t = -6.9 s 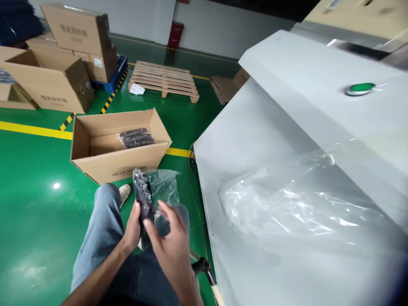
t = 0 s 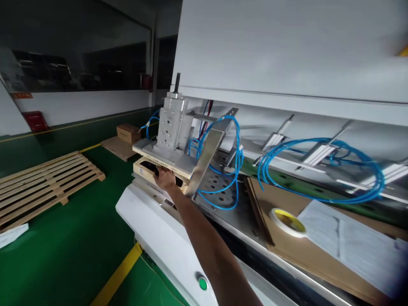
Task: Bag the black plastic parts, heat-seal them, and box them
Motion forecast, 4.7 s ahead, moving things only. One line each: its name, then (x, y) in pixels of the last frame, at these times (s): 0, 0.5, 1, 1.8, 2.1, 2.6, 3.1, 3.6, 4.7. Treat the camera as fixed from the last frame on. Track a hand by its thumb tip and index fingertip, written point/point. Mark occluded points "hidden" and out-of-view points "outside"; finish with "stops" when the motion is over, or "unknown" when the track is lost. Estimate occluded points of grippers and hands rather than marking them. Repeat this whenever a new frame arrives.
black plastic switch panel: (159, 173) (156, 211) (149, 281) outside outside outside outside outside outside

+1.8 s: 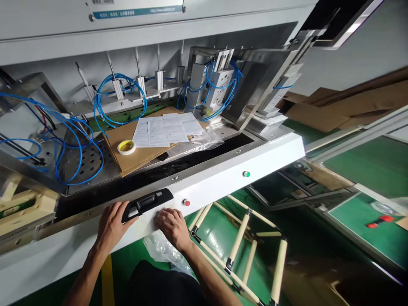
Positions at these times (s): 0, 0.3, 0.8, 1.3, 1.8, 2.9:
black plastic switch panel: (147, 204) (148, 202) (143, 206) (135, 207) (143, 204) (141, 202)
left hand: (135, 213)/(128, 201) (136, 212)/(131, 200) (129, 222)/(122, 199) (107, 219)/(109, 217) (135, 216)/(137, 200) (133, 209)/(135, 200)
right hand: (158, 221)/(154, 218) (161, 221)/(156, 218) (160, 208)/(153, 207) (151, 195)/(151, 196) (148, 192)/(150, 196) (139, 197)/(140, 194)

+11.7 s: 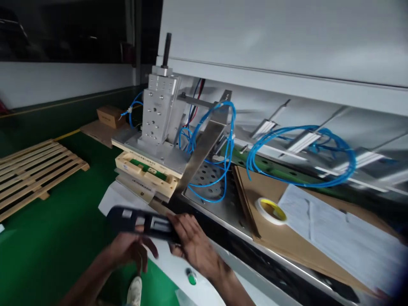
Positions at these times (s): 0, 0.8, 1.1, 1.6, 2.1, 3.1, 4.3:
black plastic switch panel: (144, 224) (144, 165) (145, 166) (147, 166) (144, 169) hidden hidden
left hand: (140, 210)/(152, 243) (130, 163)/(131, 156) (132, 164)/(133, 157) (133, 166)/(134, 160) (131, 209)/(132, 200) outside (181, 286)/(192, 296)

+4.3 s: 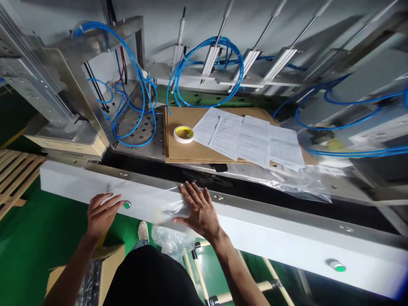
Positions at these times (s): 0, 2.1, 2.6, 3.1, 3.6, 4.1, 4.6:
black plastic panel in clear sleeve: hidden hidden (88, 281) (86, 286) (84, 291) outside outside
left hand: (118, 201)/(124, 203) outside outside unknown

